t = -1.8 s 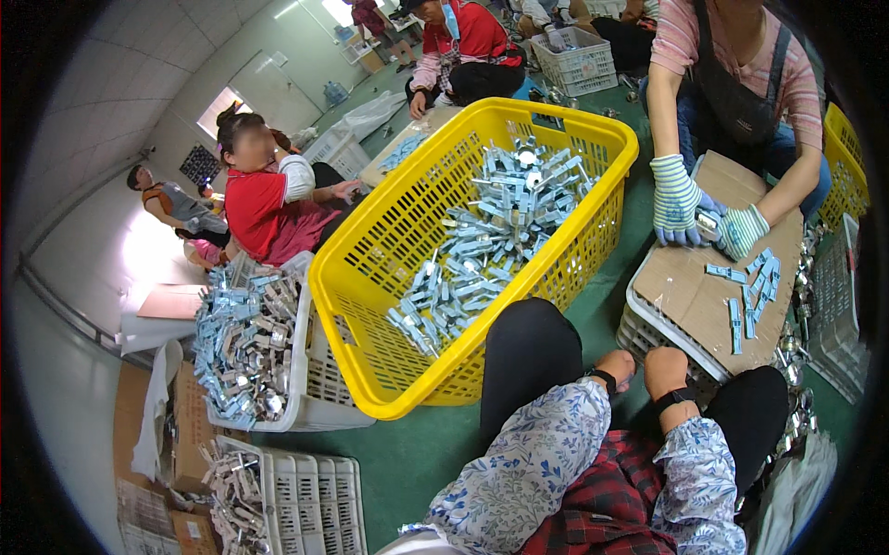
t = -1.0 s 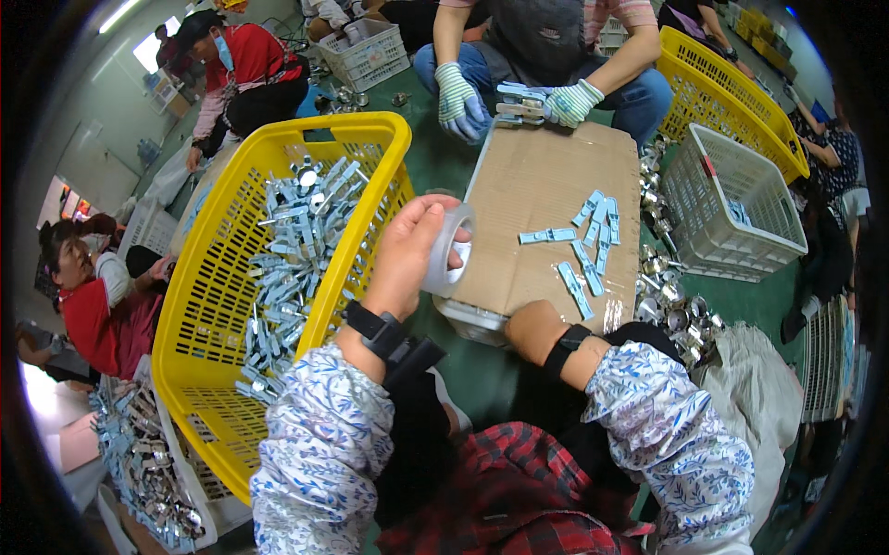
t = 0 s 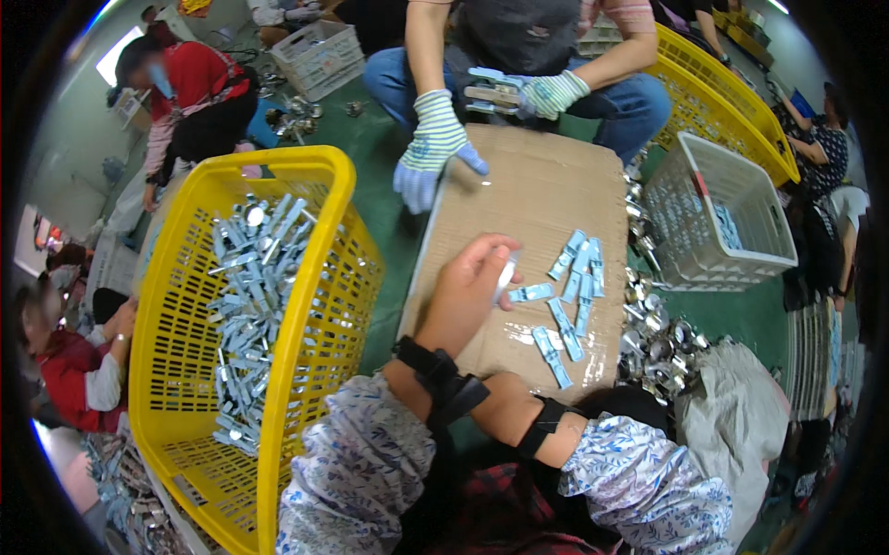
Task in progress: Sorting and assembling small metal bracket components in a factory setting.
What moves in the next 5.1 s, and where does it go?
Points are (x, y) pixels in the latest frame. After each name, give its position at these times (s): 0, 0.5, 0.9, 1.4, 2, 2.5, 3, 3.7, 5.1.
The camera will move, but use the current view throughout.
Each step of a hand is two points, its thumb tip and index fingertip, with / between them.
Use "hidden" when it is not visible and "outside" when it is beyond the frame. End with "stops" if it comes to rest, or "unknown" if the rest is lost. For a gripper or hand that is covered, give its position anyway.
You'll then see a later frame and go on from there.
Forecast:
roll of clear tape: (504, 280) (525, 267) (500, 256) (500, 265) (508, 271) (510, 269) (517, 264) (507, 253) (507, 259)
left hand: (504, 250)/(517, 247) (523, 243)/(532, 244) (494, 239)/(503, 228) (495, 247)/(505, 232) (506, 248)/(516, 235) (505, 248)/(518, 235) (511, 247)/(518, 230) (504, 241)/(509, 226) (505, 248)/(502, 226)
right hand: (473, 402)/(475, 404) (493, 394)/(482, 388) (487, 396)/(476, 388) (474, 396)/(480, 397) (489, 402)/(487, 395) (488, 394)/(489, 393) (489, 391)/(487, 386) (497, 397)/(486, 386) (492, 398)/(492, 397)

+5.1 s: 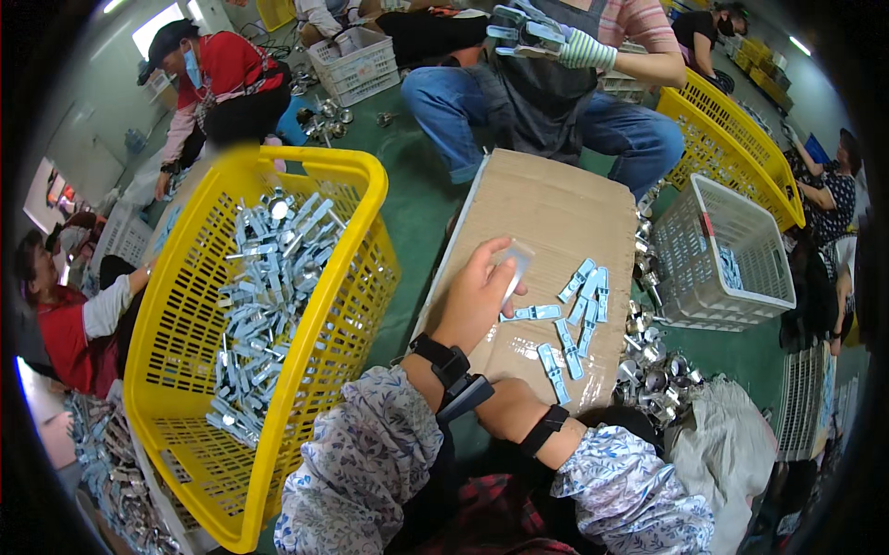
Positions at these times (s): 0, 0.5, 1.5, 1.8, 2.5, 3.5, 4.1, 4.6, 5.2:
roll of clear tape: (513, 273) (497, 261) (472, 242) (470, 236) (471, 252) (466, 249) (423, 261) (410, 389) (414, 413)

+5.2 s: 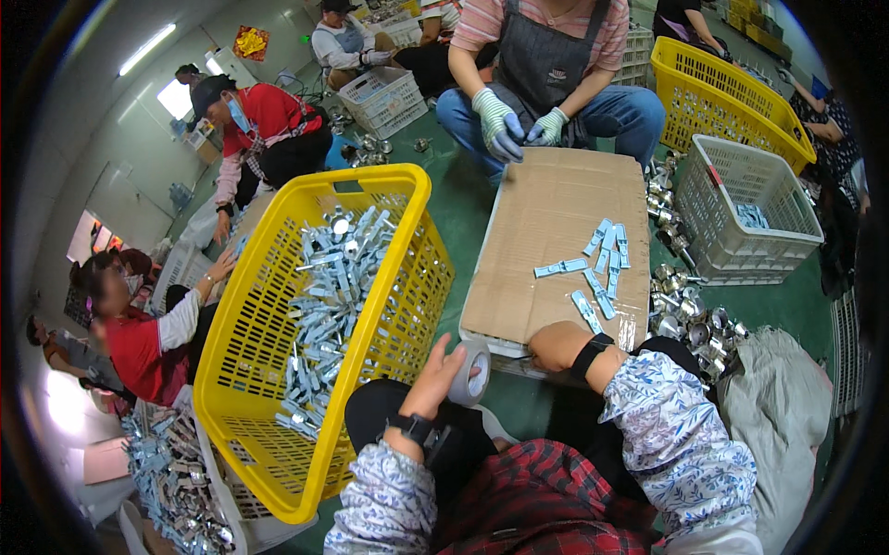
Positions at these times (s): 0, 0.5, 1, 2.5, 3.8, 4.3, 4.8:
yellow utility knife: hidden (528, 357) hidden hidden hidden (627, 221) (603, 250)
small cluster of blue metal brackets: (594, 268) (594, 268) (594, 268) (599, 265) (607, 244) (592, 247) (613, 241)
left hand: (468, 351)/(446, 333) (479, 339)/(472, 339) (471, 345)/(475, 338) (471, 350)/(471, 348) (472, 345)/(472, 343) (473, 341)/(474, 341) (499, 343)/(492, 342)
right hand: (536, 364)/(544, 356) (535, 363)/(543, 356) (535, 360)/(541, 354) (571, 268)/(572, 267) (617, 243)/(619, 243) (625, 228)/(627, 221) (644, 227)/(640, 218)

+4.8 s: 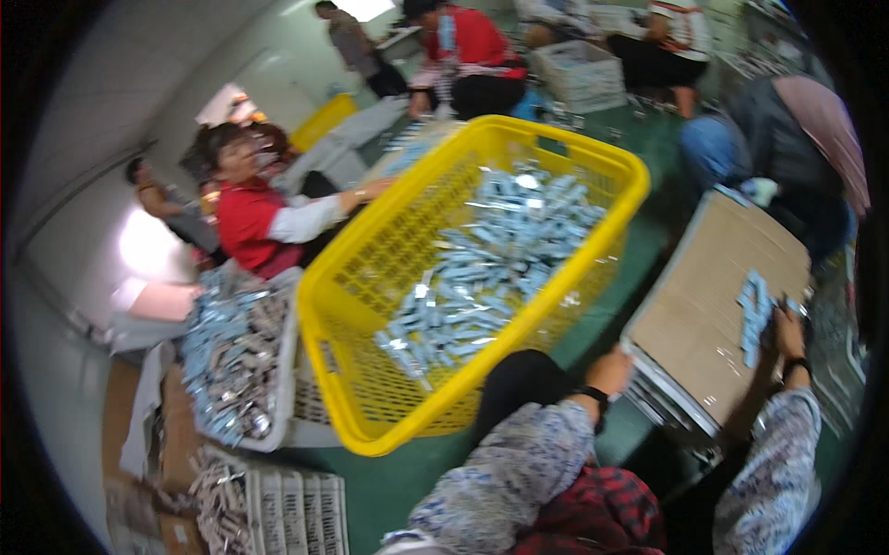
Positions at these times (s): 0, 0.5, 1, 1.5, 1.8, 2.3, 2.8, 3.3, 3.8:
yellow utility knife: (753, 319) (718, 338) (680, 357) (676, 342) (697, 359) stops
white plastic crate with red tag: (838, 368) (838, 368) (838, 368) (838, 368) (838, 368) (838, 368) (838, 368) hidden (856, 347)
left hand: (630, 361)/(623, 358) (629, 351)/(617, 344) (629, 351)/(620, 350) (604, 346)/(599, 347) (610, 348)/(608, 349) (609, 347)/(607, 348) (604, 347)/(602, 349) (587, 351)/(584, 346) (587, 351)/(578, 347)
right hand: (784, 313)/(783, 303) (777, 291)/(778, 279) (687, 371)/(685, 342) (688, 351)/(689, 342) (712, 363)/(719, 353) (790, 372)/(793, 372) (822, 374)/(836, 357) (835, 339)/(844, 336) (830, 420)/(836, 418)

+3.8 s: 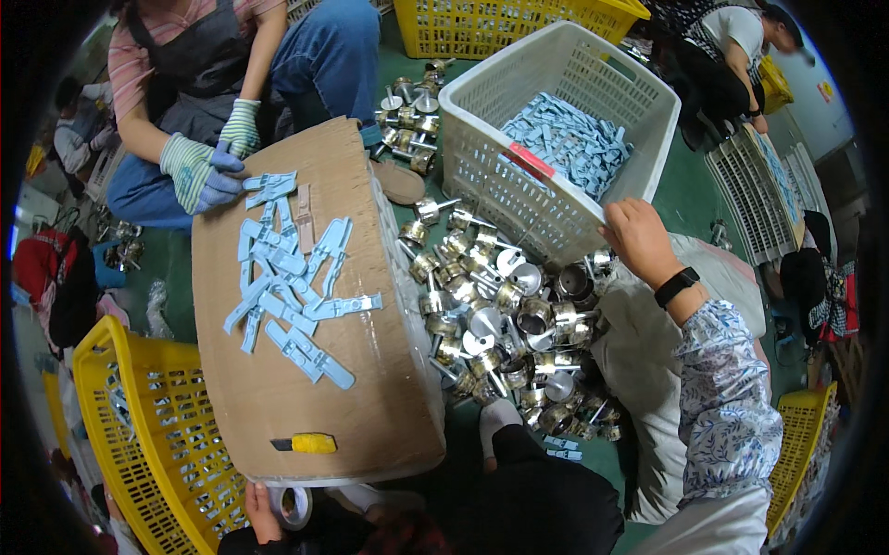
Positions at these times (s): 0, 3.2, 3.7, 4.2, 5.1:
white plastic crate with red tag: (556, 142) hidden hidden (477, 188) (477, 188)
handful of blue metal brackets: hidden hidden hidden outside (274, 246)

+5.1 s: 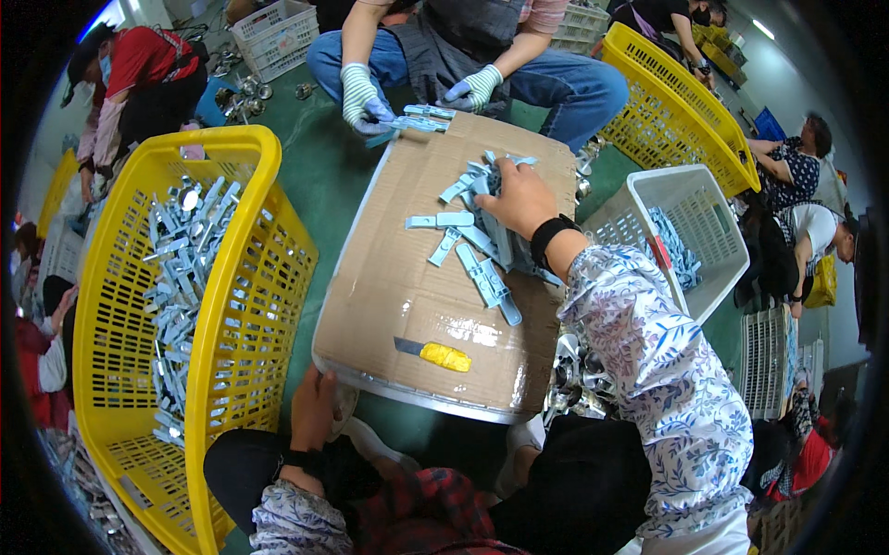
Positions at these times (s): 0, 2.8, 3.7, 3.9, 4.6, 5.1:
roll of clear tape: (342, 402) (337, 415) (335, 413) (326, 415) (339, 406) (343, 399)
handful of blue metal brackets: hidden hidden hidden (660, 223) (527, 230) (477, 239)
left hand: (330, 373)/(329, 360) (327, 384)/(320, 370) (319, 387)/(313, 377) (306, 383)/(302, 372) (326, 366)/(327, 357) (332, 364)/(330, 351)

